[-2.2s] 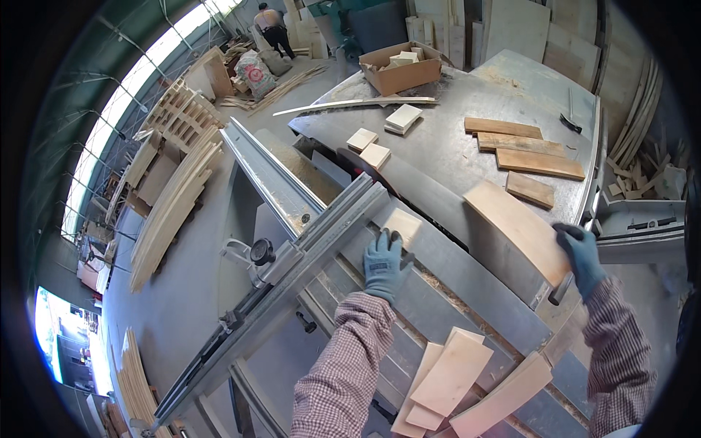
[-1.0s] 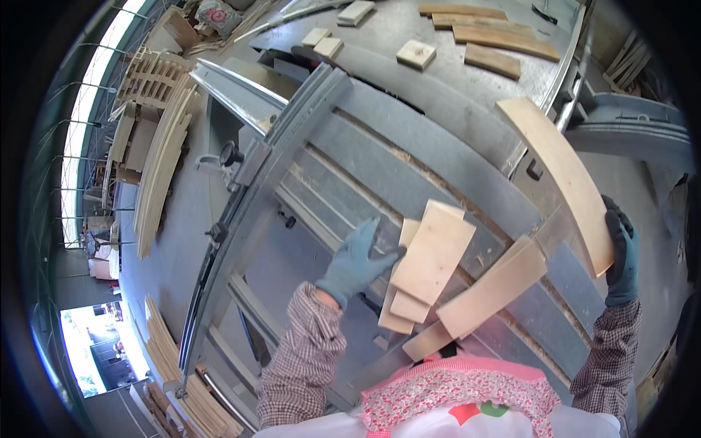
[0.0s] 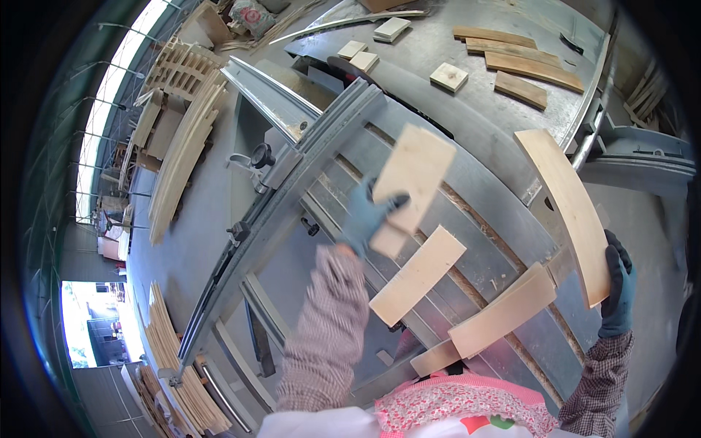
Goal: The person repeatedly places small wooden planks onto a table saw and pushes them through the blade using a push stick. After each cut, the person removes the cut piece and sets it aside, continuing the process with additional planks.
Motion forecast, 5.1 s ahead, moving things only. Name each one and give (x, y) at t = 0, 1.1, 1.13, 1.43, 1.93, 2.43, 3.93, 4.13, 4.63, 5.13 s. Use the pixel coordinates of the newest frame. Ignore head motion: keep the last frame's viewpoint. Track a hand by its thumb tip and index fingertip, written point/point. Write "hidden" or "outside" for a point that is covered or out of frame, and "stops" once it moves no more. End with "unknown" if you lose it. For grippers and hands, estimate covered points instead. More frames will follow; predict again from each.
long wooden push board: (570, 210) (498, 183) (489, 177) (487, 171) (502, 159) (474, 134) (457, 121) (458, 121) (459, 121) (429, 93)
wide pale wooden plank: (415, 177) (385, 130) (384, 130) (384, 127) (399, 115) (398, 113) (398, 114) (398, 114) stops
pale wooden plank: (390, 240) (399, 165) (399, 165) (399, 177) (403, 202) stops
left hand: (408, 200)/(392, 184) (372, 165)/(360, 142) (373, 165)/(360, 142) (376, 163)/(365, 138) (394, 152)/(386, 126) (396, 150)/(391, 123) stops
right hand: (609, 248)/(604, 235) (552, 196)/(548, 182) (544, 188)/(541, 175) (533, 173)/(528, 165) (551, 168)/(549, 155) (526, 145)/(523, 133) (505, 139)/(508, 134) (504, 140)/(509, 136) (504, 137)/(505, 130) (460, 95)/(456, 84)

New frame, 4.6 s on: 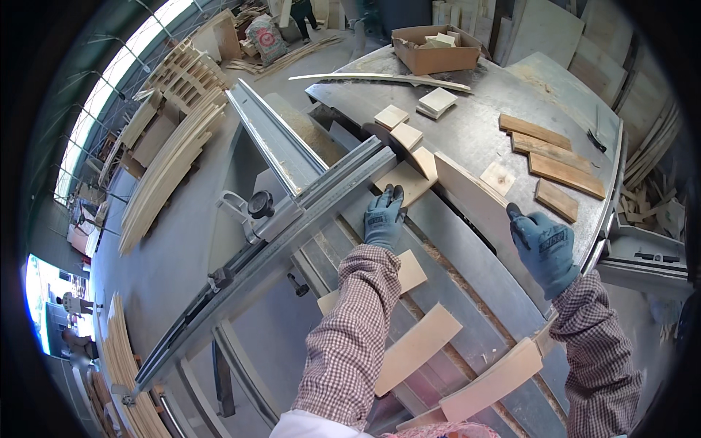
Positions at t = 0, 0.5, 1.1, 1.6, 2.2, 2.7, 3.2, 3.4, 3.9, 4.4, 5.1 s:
long wooden push board: (478, 206) (450, 171) (485, 162) (509, 211) (508, 218) (509, 224) (474, 218) (509, 176) (478, 133) (487, 168) (477, 206)
wide pale wooden plank: (403, 183) (401, 185) (411, 195) (417, 195) (411, 178) (416, 190) (422, 179) (429, 137) (429, 137) (451, 179) (432, 211)
pale wooden plank: (405, 274) (405, 274) (405, 274) (405, 274) (405, 274) (405, 274) (392, 283) (387, 286) (392, 277) (399, 275) (428, 259)
small square wood offcut: hidden (390, 134) (370, 106) stops
right hand: (518, 226)/(519, 219) (480, 178)/(477, 166) (521, 163)/(521, 147) (552, 224)/(552, 206) (554, 241)/(552, 220) (554, 246)/(552, 227) (521, 229)/(519, 210) (550, 195)/(551, 179) (510, 139)/(507, 126) (530, 177)/(525, 163) (519, 220)/(519, 203)

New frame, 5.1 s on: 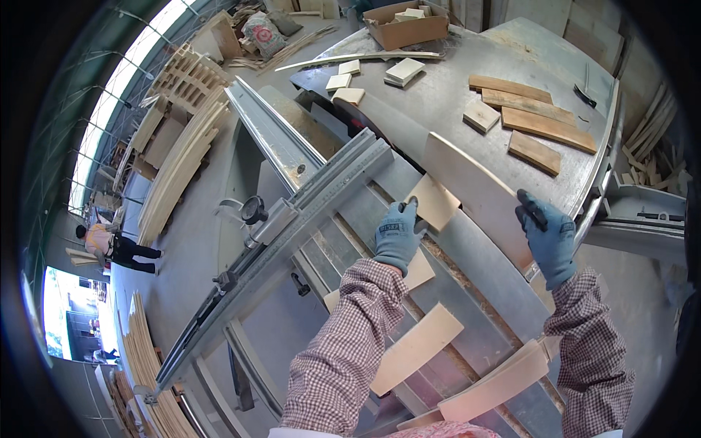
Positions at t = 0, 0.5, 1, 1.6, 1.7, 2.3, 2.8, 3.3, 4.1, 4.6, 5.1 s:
long wooden push board: (478, 197) (524, 218) (489, 198) (489, 242) (500, 235) (500, 212) (489, 200) (480, 196) (483, 192) (480, 192) (476, 175)
wide pale wooden plank: (433, 201) (427, 183) (416, 175) (411, 186) (422, 182) (412, 168) (410, 165) (408, 165) (407, 164) (406, 165) (402, 168)
left hand: (428, 227)/(412, 201) (426, 213)/(406, 190) (414, 206)/(406, 184) (383, 185)/(380, 171) (406, 189)/(397, 174) (410, 200)/(402, 177) (412, 196)/(403, 179) stops
right hand: (524, 212)/(525, 193) (575, 246)/(576, 229) (536, 223)/(536, 201) (549, 272)/(546, 248) (558, 270)/(556, 247) (557, 241)/(554, 215) (543, 224)/(545, 209) (528, 218)/(533, 213) (533, 207)/(531, 187) (525, 203)/(529, 197) (522, 185)/(522, 169)

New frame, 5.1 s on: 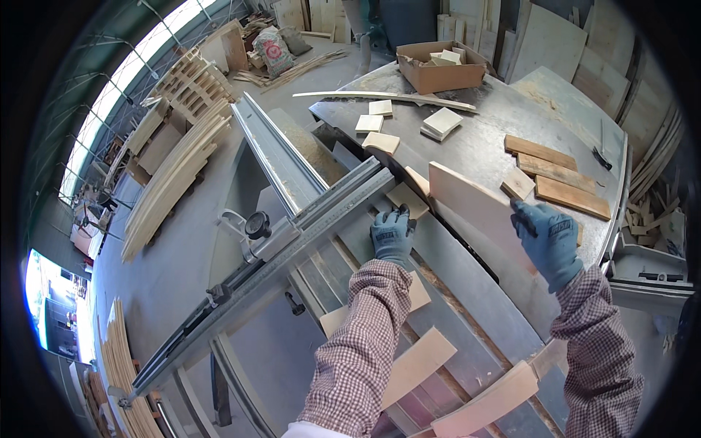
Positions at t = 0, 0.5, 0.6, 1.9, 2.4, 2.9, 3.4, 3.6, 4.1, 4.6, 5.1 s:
long wooden push board: (476, 210) (470, 179) (474, 176) (502, 223) (501, 242) (481, 226) (472, 224) (471, 223) (470, 224) (469, 206) (503, 228)
wide pale wooden plank: (407, 200) (406, 200) (407, 201) (454, 173) stops
pale wooden plank: (416, 293) (416, 293) (416, 293) (385, 312) (402, 204) (404, 200) (401, 200) (401, 199) (401, 201) (390, 212) (389, 211)
narrow wood offcut: (418, 180) (409, 168) (416, 165) (427, 140) stops
small square wood offcut: hidden hidden hidden hidden hidden hidden hidden hidden (412, 187) (403, 169) (397, 149)
left hand: (411, 225)/(405, 207) (409, 231)/(404, 214) (410, 232)/(405, 216) (358, 349)/(357, 312) (391, 232)/(389, 209) (397, 227)/(396, 206) (396, 227)/(394, 205) (396, 228)/(394, 205) (399, 225)/(394, 204) (394, 236)/(372, 209) (378, 244)/(368, 223)
right hand: (517, 219)/(517, 206) (504, 166)/(501, 157) (507, 162)/(504, 153) (546, 229)/(548, 215) (543, 262)/(547, 239) (521, 253)/(522, 226) (509, 255)/(508, 227) (509, 251)/(508, 224) (511, 249)/(509, 223) (503, 224)/(506, 200) (541, 255)/(544, 231)

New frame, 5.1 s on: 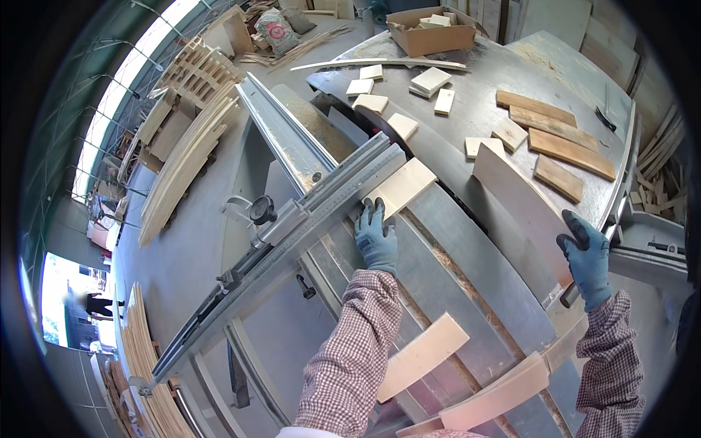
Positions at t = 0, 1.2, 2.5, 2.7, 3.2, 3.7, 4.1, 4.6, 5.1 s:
long wooden push board: (522, 208) (488, 199) (594, 228) (614, 247) (604, 315) (605, 341) (597, 367) (596, 346) (573, 321)
pale wooden plank: (400, 188) (418, 171) (446, 209) (421, 107) (402, 88) (383, 69) stops
pale wooden plank: (422, 356) (422, 356) (422, 356) (422, 356) (421, 354) (508, 369) (503, 377) (446, 311) (418, 241)
stack of pale wooden planks: (497, 395) (497, 395) (497, 395) (497, 395) (497, 395) (497, 395) (507, 389) (423, 297) (414, 231)
left hand: (391, 221)/(380, 200) (412, 207)/(409, 181) (421, 219)/(418, 208) (424, 145)/(420, 140) (396, 388)/(388, 355) (464, 410)/(474, 374) (464, 423)/(472, 381) (418, 356)/(406, 314) (389, 283)/(369, 235)
right hand: (562, 240)/(566, 214) (533, 232)/(532, 203) (626, 269)/(629, 245) (643, 292)/(646, 269) (620, 362)/(626, 343) (614, 389)/(622, 371) (598, 410)/(606, 394) (600, 394)/(608, 377) (589, 370)/(596, 349)

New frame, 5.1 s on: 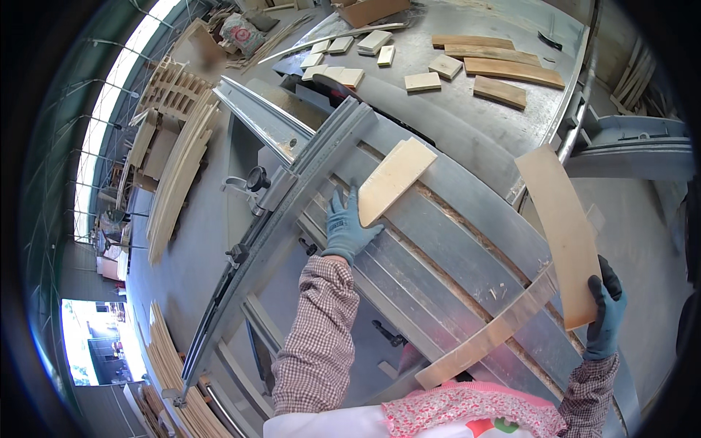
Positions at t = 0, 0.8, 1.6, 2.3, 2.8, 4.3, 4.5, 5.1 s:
long wooden push board: (564, 232) (543, 220) (495, 180) (456, 131) (445, 130) (452, 129) (450, 126) (448, 134)
pale wooden plank: (396, 181) (397, 200) (374, 147) (373, 144) (372, 142) (381, 127) stops
stack of pale wooden planks: (392, 173) (413, 212) (380, 155) (379, 151) (378, 148) (389, 135) stops
wooden plank with knot: hidden (423, 211) (409, 206) stops
left hand: (380, 226)/(352, 185) (388, 244)/(350, 212) (359, 193)/(334, 164) (356, 192)/(331, 170) (355, 191)/(334, 168) (381, 159)/(338, 123) stops
right hand: (594, 279)/(597, 260) (589, 260)/(592, 235) (538, 212)/(539, 184) (490, 159)/(488, 137) (484, 153)/(478, 135) (503, 148)/(493, 127) (499, 150)/(491, 132) (494, 152)/(487, 133)

